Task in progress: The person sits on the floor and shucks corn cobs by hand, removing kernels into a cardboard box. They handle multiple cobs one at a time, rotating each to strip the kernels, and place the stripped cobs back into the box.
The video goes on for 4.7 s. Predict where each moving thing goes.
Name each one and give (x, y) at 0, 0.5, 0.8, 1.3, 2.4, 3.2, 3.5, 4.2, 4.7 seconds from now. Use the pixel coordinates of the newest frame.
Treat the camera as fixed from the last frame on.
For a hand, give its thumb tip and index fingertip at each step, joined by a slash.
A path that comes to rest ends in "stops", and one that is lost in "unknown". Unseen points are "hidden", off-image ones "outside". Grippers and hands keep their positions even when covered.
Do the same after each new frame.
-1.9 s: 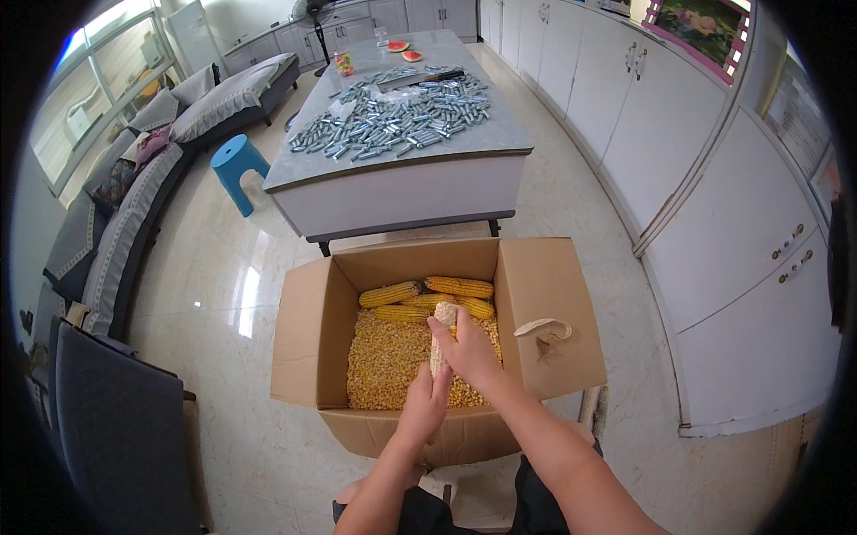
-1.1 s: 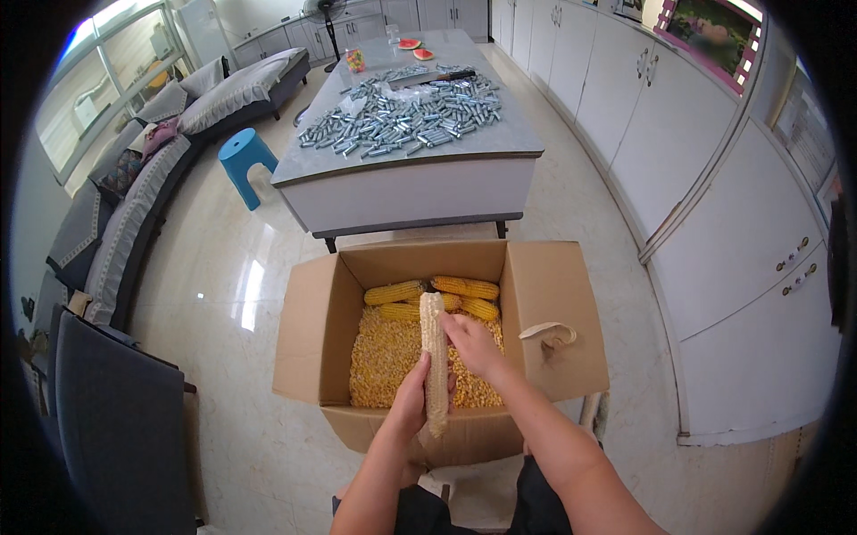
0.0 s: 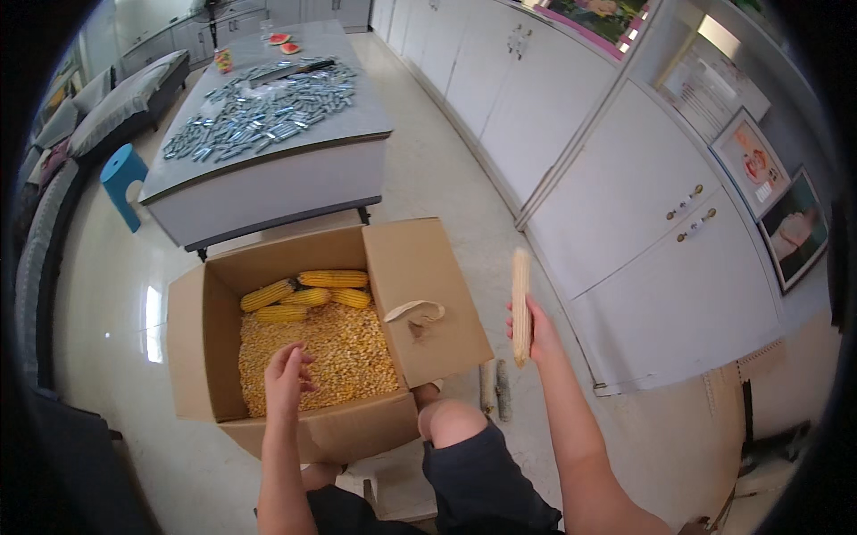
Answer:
pale stripped corn cob: (520, 308) (510, 384) (498, 381) hidden hidden hidden hidden hidden hidden
large yellow ear of corn: (333, 278) (333, 278) (333, 278) (333, 278) (340, 286) (325, 326) (331, 334) (308, 303) (289, 318)
left hand: (296, 350)/(301, 345) (304, 358)/(304, 350) (306, 347)/(302, 339) (272, 344)/(260, 342) (244, 358)/(232, 352) (287, 340)/(282, 335) (284, 342)/(283, 336) (320, 342)/(308, 333) (302, 338)/(300, 341)
right hand: (529, 296)/(511, 305) (506, 396)/(516, 382) (510, 379)/(519, 366) (399, 279)/(398, 272) (330, 299)/(325, 284) (341, 311)/(348, 298) (349, 292)/(352, 294) (323, 304)/(333, 316) (409, 277)/(414, 273)

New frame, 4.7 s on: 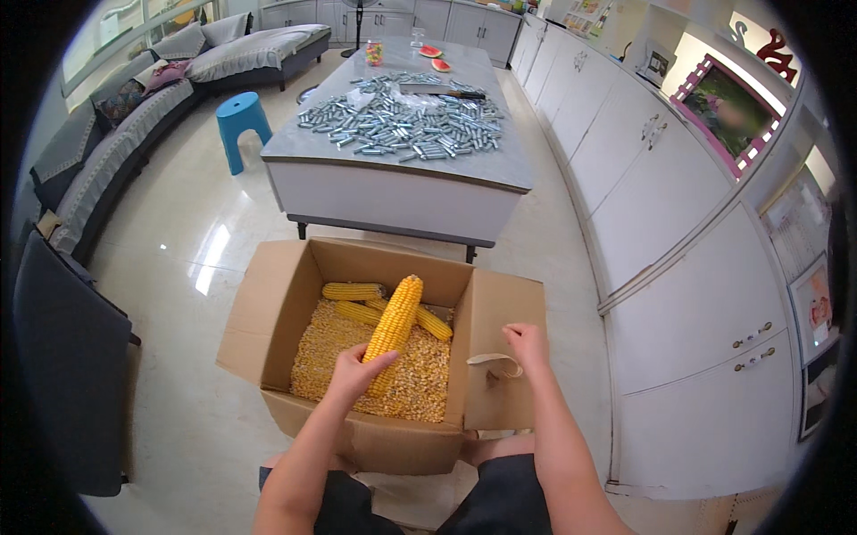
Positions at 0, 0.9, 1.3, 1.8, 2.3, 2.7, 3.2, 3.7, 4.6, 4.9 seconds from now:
large yellow ear of corn: (392, 332) (388, 332) (397, 331) (408, 325) (390, 336) (374, 339) (387, 338) stops
left hand: (396, 354)/(388, 353) (374, 335)/(396, 340) (404, 370)/(389, 351) (406, 374)/(383, 342) (400, 345)/(378, 311) (364, 323)/(359, 306) (357, 319)/(366, 306) (359, 329)/(364, 310) (357, 313)/(368, 313) (351, 308)/(369, 303)
right hand: (504, 330)/(508, 327) (419, 356)/(418, 337) (400, 334)/(407, 314) (413, 320)/(417, 308) (415, 327)/(395, 342) (370, 368)/(387, 323) (399, 362)/(397, 320) (401, 366)/(401, 325) (401, 369)/(407, 331) (390, 371)/(401, 330)

